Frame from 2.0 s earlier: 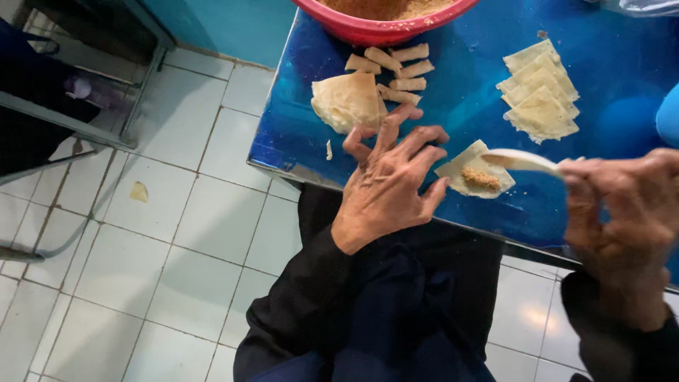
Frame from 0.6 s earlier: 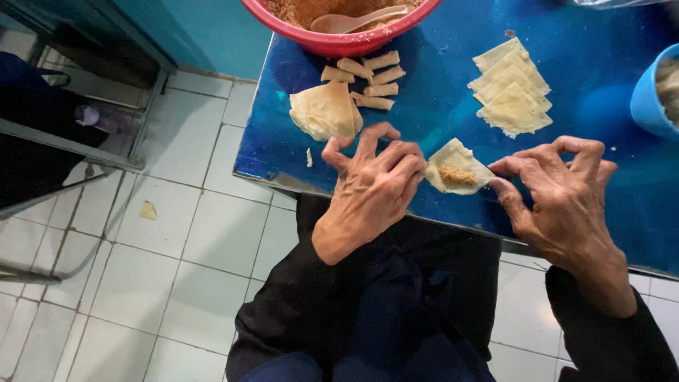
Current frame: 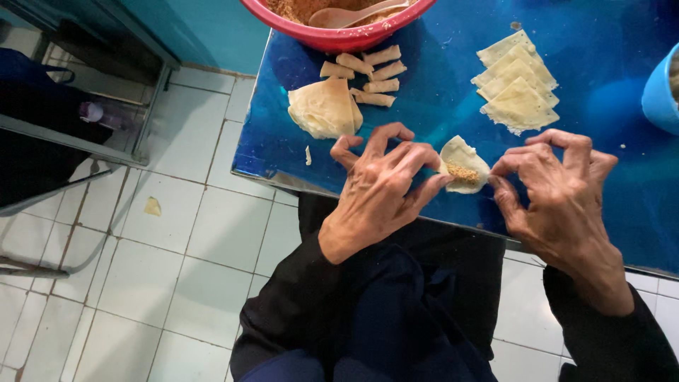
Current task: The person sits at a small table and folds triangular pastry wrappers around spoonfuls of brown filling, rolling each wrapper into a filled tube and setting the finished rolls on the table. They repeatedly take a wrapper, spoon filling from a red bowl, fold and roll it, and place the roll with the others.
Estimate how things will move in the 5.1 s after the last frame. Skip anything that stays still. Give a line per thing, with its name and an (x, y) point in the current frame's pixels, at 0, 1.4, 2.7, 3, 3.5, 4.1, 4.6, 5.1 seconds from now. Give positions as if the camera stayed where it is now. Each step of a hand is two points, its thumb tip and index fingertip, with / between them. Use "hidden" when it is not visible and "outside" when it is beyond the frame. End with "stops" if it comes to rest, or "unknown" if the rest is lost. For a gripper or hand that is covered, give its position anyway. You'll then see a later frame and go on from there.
triangular pastry wrapper: (463, 168) (457, 155) (459, 147) (459, 149) (462, 145) (461, 140) (466, 117) (414, 74)
left hand: (442, 180)/(431, 170) (438, 170)/(439, 164) (444, 157)/(454, 146) (449, 161)/(448, 150) (450, 150)/(453, 143) (444, 145)/(450, 119) (374, 122)/(364, 80) (353, 117)/(338, 62)
right hand: (494, 186)/(499, 175) (462, 186)/(462, 165) (467, 169)/(469, 150) (470, 163)/(468, 149) (464, 158)/(475, 146) (477, 154)/(478, 140) (456, 141)/(481, 99) (424, 96)/(427, 77)

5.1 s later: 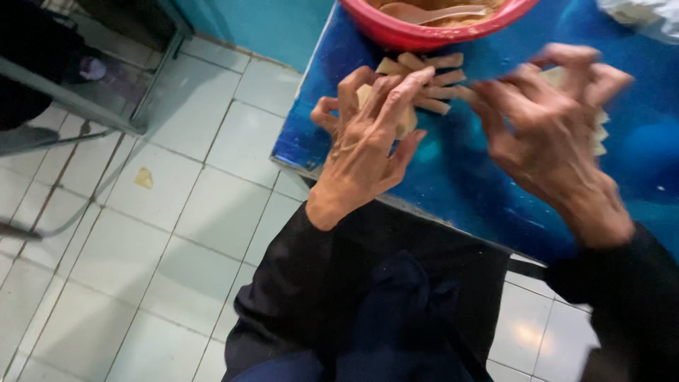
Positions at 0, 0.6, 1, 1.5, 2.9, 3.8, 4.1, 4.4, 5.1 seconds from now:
white plastic spoon: (430, 15) (430, 15) (430, 15) (430, 15) outside outside (580, 154) (568, 177) (563, 184)
triangular pastry wrapper: (470, 93) (421, 84) stops
triangular pastry wrapper: (579, 132) (571, 127) (605, 115) (616, 98) (477, 112) (505, 148) (524, 168) (542, 178) (542, 181)
left hand: (418, 131)/(427, 74) (437, 149)/(458, 95) (539, 160)/(592, 113) (524, 162)/(595, 79) (456, 142)/(456, 116) (471, 172)/(467, 153) (479, 178)/(482, 166) (497, 190)/(500, 166) (495, 195)/(503, 168)
right hand: (490, 120)/(496, 101) (571, 163)/(586, 145) (626, 117)/(631, 117) (630, 112)/(640, 106) outside outside/(596, 4) (626, 149)/(616, 153) (615, 186)/(611, 180) (622, 207)/(617, 194)

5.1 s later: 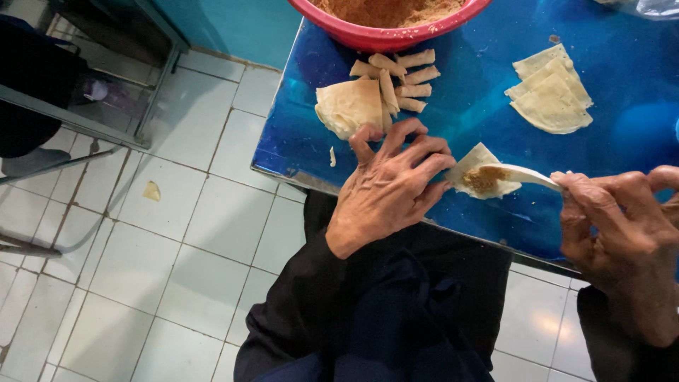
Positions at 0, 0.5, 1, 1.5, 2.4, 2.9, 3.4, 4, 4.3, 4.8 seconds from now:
white plastic spoon: (518, 174) (566, 145) (417, 16) stops
triangular pastry wrapper: (482, 175) (476, 175) (477, 171) (490, 179) (496, 178) (491, 175) (492, 176) (494, 175) (494, 174) (490, 167)
left hand: (445, 190)/(448, 164) (441, 188)/(441, 165) (441, 186)/(437, 168) (460, 192)/(456, 183) (463, 180)/(472, 176) (468, 178)/(484, 165) (480, 184)/(484, 174) (479, 188)/(480, 183) (480, 186)/(482, 176) (477, 185)/(484, 170)
right hand: (573, 194)/(566, 181) (626, 160)/(610, 164) (503, 55)/(505, 28) (527, 200)/(539, 191) (532, 195)/(541, 186) (516, 199)/(506, 177) (501, 200)/(507, 173) (498, 197)/(489, 173) (490, 210)/(492, 179) (501, 191)/(501, 176)

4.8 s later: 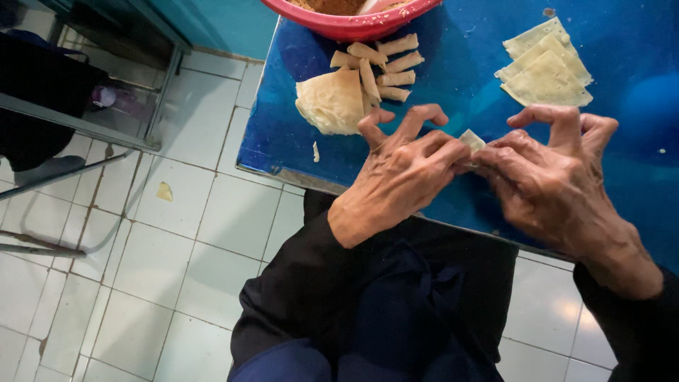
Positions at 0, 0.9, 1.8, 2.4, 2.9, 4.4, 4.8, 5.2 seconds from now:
triangular pastry wrapper: (470, 151) (471, 145) (476, 140) (478, 123) (433, 74) stops
triangular pastry wrapper: (545, 85) (545, 85) (545, 85) (545, 85) (545, 85) (617, 6) (475, 127) (469, 132)
left hand: (455, 170)/(461, 154) (455, 165)/(457, 150) (454, 143)/(464, 132) (396, 125)/(395, 79) (355, 109)/(337, 63) (481, 128)/(510, 69) (442, 83)/(449, 44) (437, 153)/(440, 112)
right hand: (483, 175)/(482, 160) (484, 171)/(485, 151) (484, 157)/(492, 140) (461, 152)/(485, 101) (479, 127)/(491, 94) (662, 11)/(664, 7) (491, 141)/(495, 140) (494, 37)/(500, 18)

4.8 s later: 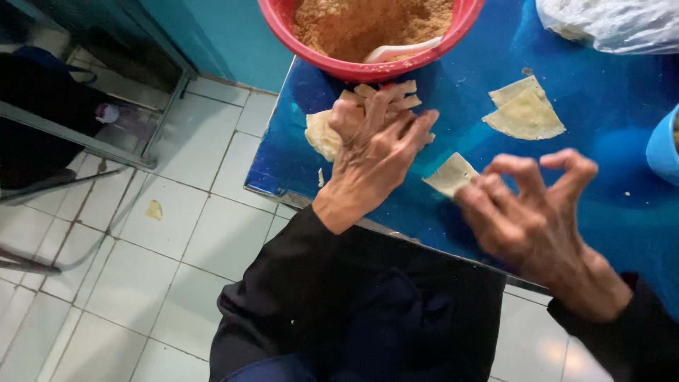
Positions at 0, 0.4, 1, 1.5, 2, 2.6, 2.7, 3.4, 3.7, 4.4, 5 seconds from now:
white plastic spoon: (403, 49) (403, 49) (347, 9) (356, 23) (351, 21) outside (430, 19) (482, 204) (485, 211) (533, 150) (386, 68)
triangular pastry wrapper: (454, 177) (443, 182) (410, 160) (406, 160) (407, 162) (417, 181) (421, 193) (443, 212) stops
left hand: (425, 139)/(431, 108) (419, 201)/(422, 166) (386, 184)/(383, 158) (386, 184)/(381, 157) (383, 184)/(382, 158) (389, 203)/(385, 182) (393, 211)/(389, 189) (411, 227)/(406, 207) (414, 227)/(412, 212) (415, 222)/(408, 205) (415, 226)/(405, 217)
right hand: (467, 193)/(470, 193) (468, 107)/(473, 93) (369, 2)/outside (382, 15)/(392, 3) (370, 14)/(372, 2) outside (489, 14)/(471, 17) (519, 212)/(513, 205) (530, 223)/(520, 217) (583, 163)/(568, 158) (511, 154)/(507, 130)

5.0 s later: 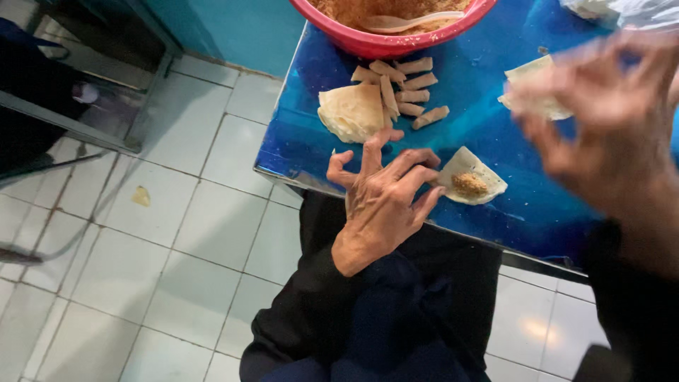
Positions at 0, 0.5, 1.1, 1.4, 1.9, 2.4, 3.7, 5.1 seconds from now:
triangular pastry wrapper: (469, 179) (476, 185) (479, 185) (479, 182) (479, 182) (474, 181) (474, 170) (475, 161)
left hand: (439, 192)/(430, 183) (443, 186)/(441, 181) (458, 186)/(457, 183) (467, 189)/(475, 175) (467, 203)/(466, 192) (458, 199)/(462, 191) (463, 191)/(466, 179) (470, 166)/(473, 162)
right hand: (533, 121)/(530, 97) (518, 202)/(519, 188) (504, 205)/(500, 192) (498, 203)/(496, 191) (492, 203)/(490, 178) (486, 201)/(484, 178) (487, 196)/(479, 174) (483, 176)/(485, 160)

